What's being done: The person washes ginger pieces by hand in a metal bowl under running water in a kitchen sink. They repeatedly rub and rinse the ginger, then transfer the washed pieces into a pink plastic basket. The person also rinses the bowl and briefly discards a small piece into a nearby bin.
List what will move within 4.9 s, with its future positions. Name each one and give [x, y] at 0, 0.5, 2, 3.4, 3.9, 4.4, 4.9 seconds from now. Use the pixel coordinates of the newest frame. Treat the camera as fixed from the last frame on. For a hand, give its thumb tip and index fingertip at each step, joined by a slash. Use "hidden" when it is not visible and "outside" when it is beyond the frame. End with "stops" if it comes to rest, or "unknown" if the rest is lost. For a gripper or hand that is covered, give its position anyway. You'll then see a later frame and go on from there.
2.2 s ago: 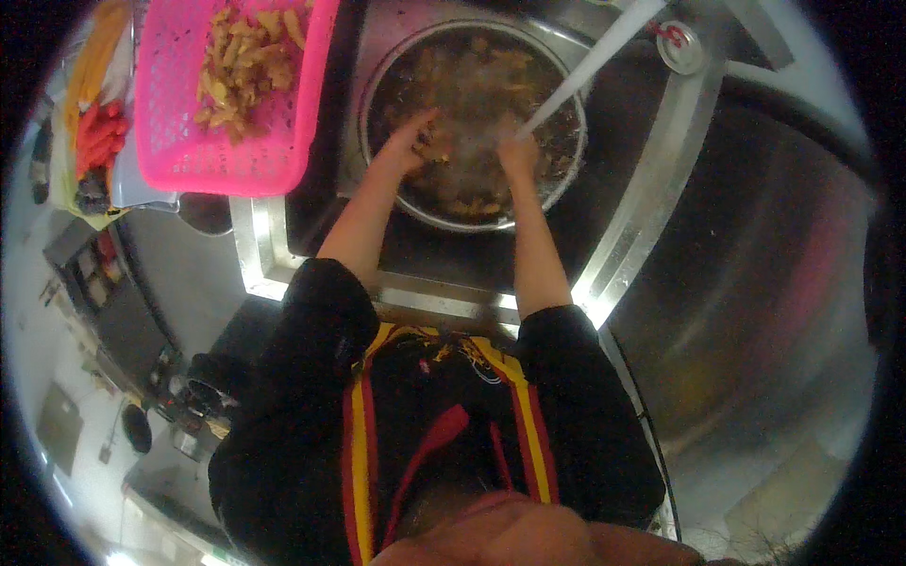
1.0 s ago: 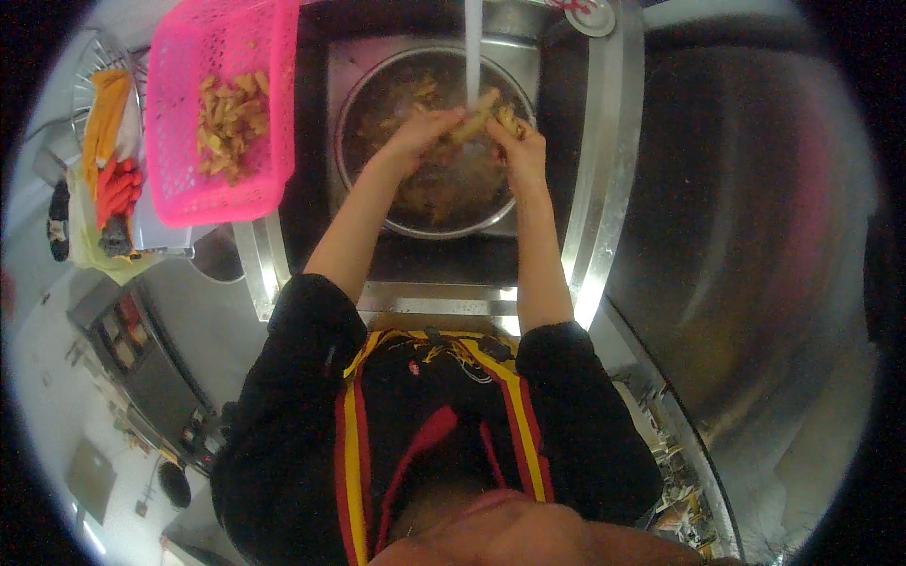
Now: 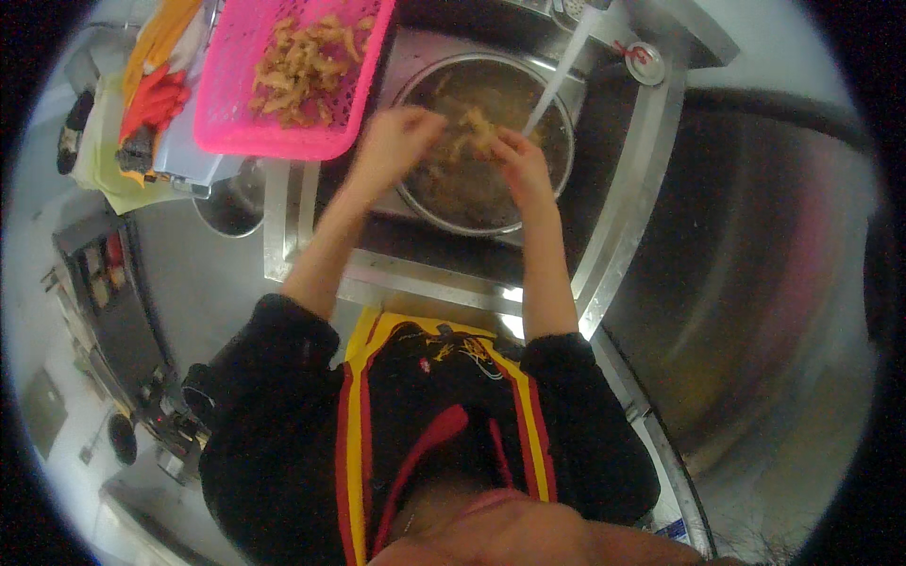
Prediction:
bunch of ginger pieces: [474, 134] [473, 158] [491, 154] [467, 157] [460, 181] [464, 166] [465, 186]
small ginger piece: [474, 127] [332, 231] hidden hidden hidden hidden hidden
left hand: [436, 121]/[434, 121] [325, 228]/[336, 219] [502, 131]/[510, 131] [452, 130]/[451, 129] [446, 153]/[443, 148] [448, 168]/[437, 158] [459, 163]/[459, 155]
right hand: [492, 143]/[489, 130] [454, 128]/[470, 92] [496, 148]/[498, 134] [495, 122]/[476, 128] [569, 60]/[556, 65] outside [476, 169]/[494, 146]

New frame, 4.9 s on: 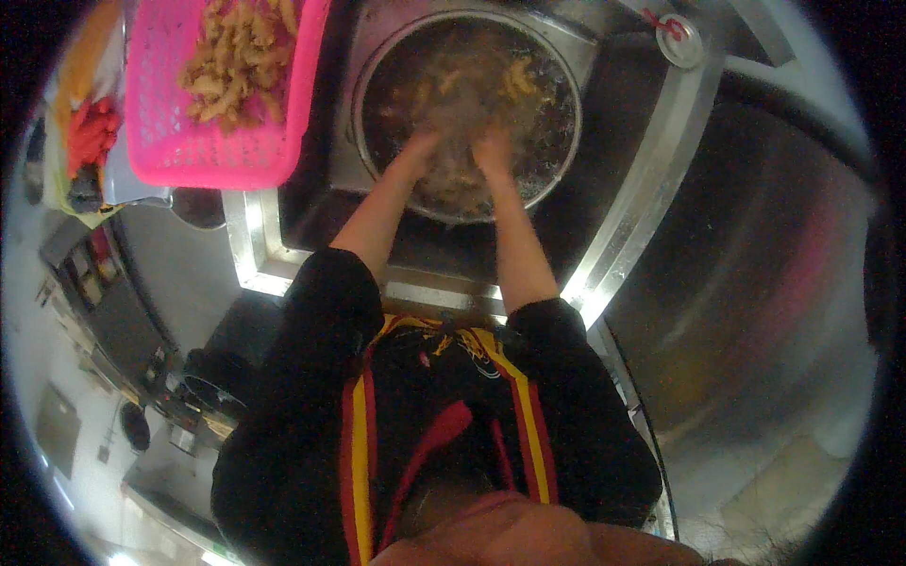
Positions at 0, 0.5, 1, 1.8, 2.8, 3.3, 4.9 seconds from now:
bunch of ginger pieces: [457, 149] [459, 118] [462, 135] [218, 83] [205, 82] [394, 49] [494, 141]
left hand: [450, 127]/[449, 116] [448, 119]/[445, 83] [434, 108]/[436, 99] [155, 108]/[181, 68] [160, 97]/[170, 68] [397, 87]/[394, 48] [475, 136]/[468, 128]
right hand: [470, 129]/[490, 102] [498, 99]/[480, 95] [497, 122]/[503, 114] [196, 24]/[203, 31] [216, 104]/[198, 70] [414, 63]/[414, 57] [521, 119]/[530, 121]

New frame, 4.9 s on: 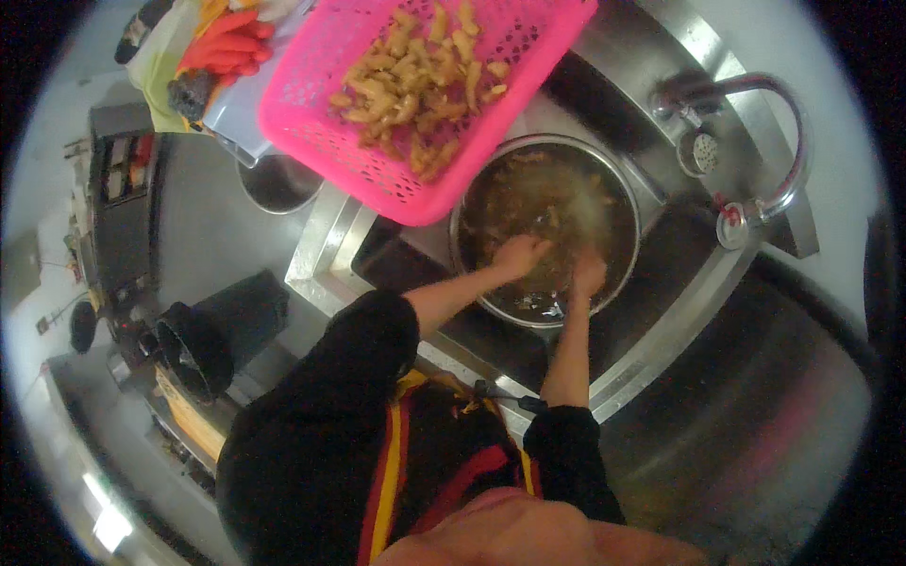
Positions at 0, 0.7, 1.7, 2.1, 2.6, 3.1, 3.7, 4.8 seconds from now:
bunch of ginger pieces: [549, 255] [420, 76] [576, 206] [569, 222] [538, 227] [518, 248] [531, 235] [531, 242]
left hand: [539, 246]/[535, 236] [377, 116]/[363, 83] [579, 204]/[582, 196] [576, 223]/[576, 212] [490, 212]/[490, 203] [519, 238]/[512, 223] [536, 219]/[539, 216] [534, 216]/[533, 217]
right hand: [580, 246]/[585, 249] [469, 11]/[488, 18] [595, 200]/[592, 194] [584, 230]/[582, 215] [571, 248]/[582, 254] [537, 243]/[549, 238] [567, 235]/[561, 222] [556, 240]/[568, 242]

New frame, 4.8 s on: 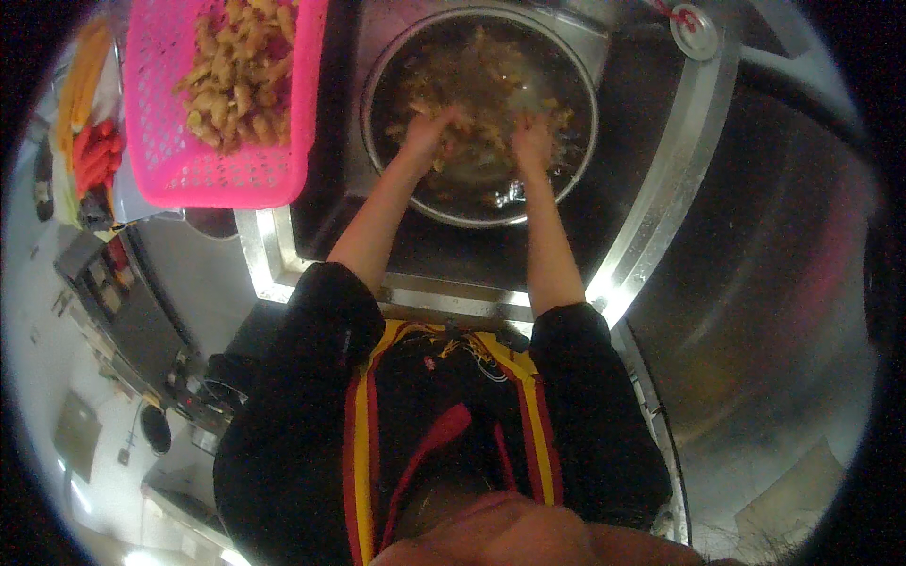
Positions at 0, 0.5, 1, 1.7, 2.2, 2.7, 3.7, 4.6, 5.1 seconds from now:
bunch of ginger pieces: [474, 134] [476, 118] [229, 89] [480, 130] [457, 142] [459, 113] [458, 134] [471, 130] [466, 129]
left hand: [455, 109]/[458, 110] [477, 119]/[482, 113] [198, 51]/[167, 36] [445, 120]/[420, 100] [455, 104]/[463, 101] [439, 95]/[451, 91] [456, 102]/[453, 87] [452, 109]/[453, 97] [467, 106]/[458, 94]
right hand: [501, 121]/[516, 117] [533, 112]/[539, 121] outside [505, 122]/[526, 112] [480, 111]/[472, 105] [501, 104]/[487, 93] [459, 113]/[465, 98] [485, 122]/[484, 114] [477, 118]/[479, 119]

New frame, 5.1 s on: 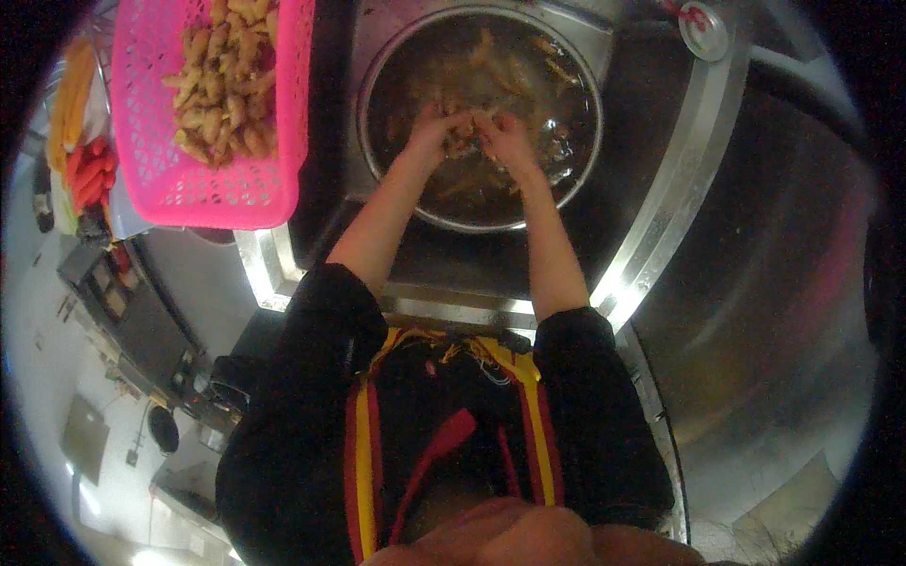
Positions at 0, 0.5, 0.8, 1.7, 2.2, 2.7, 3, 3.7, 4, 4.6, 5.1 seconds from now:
bunch of ginger pieces: [467, 132] [472, 135] [485, 150] [221, 86] [221, 86] [221, 86] [221, 86] [479, 158] [465, 133] [482, 142] [471, 126]
left hand: [468, 110]/[458, 97] [448, 118]/[447, 101] [479, 142]/[482, 119] [142, 81]/[160, 60] [163, 68]/[160, 57] [227, 216]/[206, 185] [393, 209]/[413, 198] [478, 137]/[451, 120] [452, 109]/[459, 106] [467, 123]/[464, 114] [449, 129]/[454, 99]
right hand: [478, 120]/[480, 121] [508, 133]/[510, 126] [533, 129]/[526, 127] outside [428, 110]/[427, 84] [272, 158]/[273, 117] [387, 108]/[370, 90] [489, 140]/[489, 133] [484, 120]/[479, 103] [497, 129]/[516, 108] [503, 121]/[499, 99]

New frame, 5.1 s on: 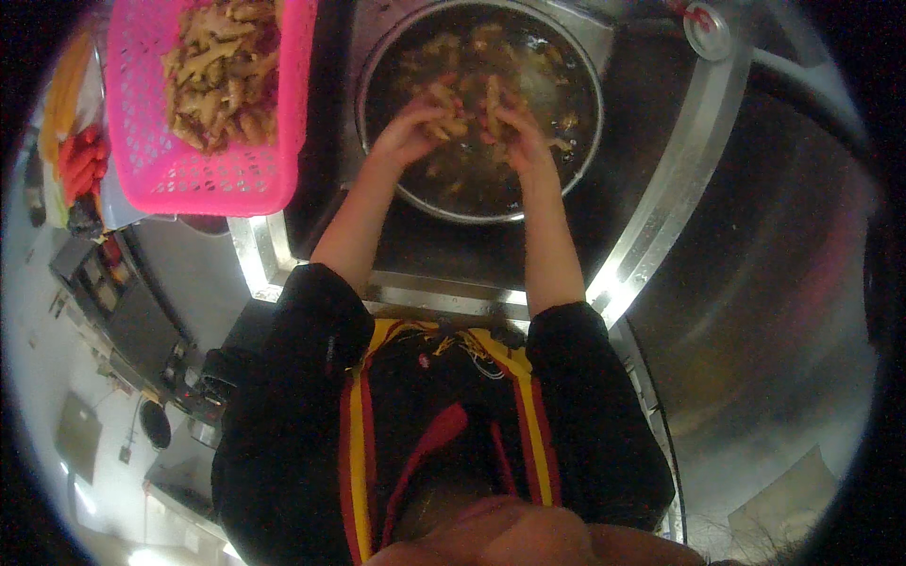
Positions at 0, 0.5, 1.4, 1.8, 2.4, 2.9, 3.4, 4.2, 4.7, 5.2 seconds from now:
bunch of ginger pieces: [467, 113] [467, 120] [509, 145] [208, 67] [220, 68] [204, 84] [224, 84] [477, 119] [454, 131] [473, 122]
left hand: [446, 115]/[450, 86] [438, 89]/[436, 83] [493, 130]/[482, 111] [174, 114]/[158, 99] [206, 101]/[220, 88] [175, 110]/[194, 91] [195, 135]/[209, 98] [420, 121]/[407, 122] [452, 106]/[452, 94] [441, 99]/[443, 93]
right hand: [500, 109]/[496, 88] [496, 101]/[491, 98] [536, 89]/[523, 94] outside/[238, 7] [183, 53]/[191, 35] [181, 92]/[188, 61] [200, 79]/[193, 62] [513, 119]/[537, 93] [473, 112]/[466, 104] [510, 98]/[519, 91]

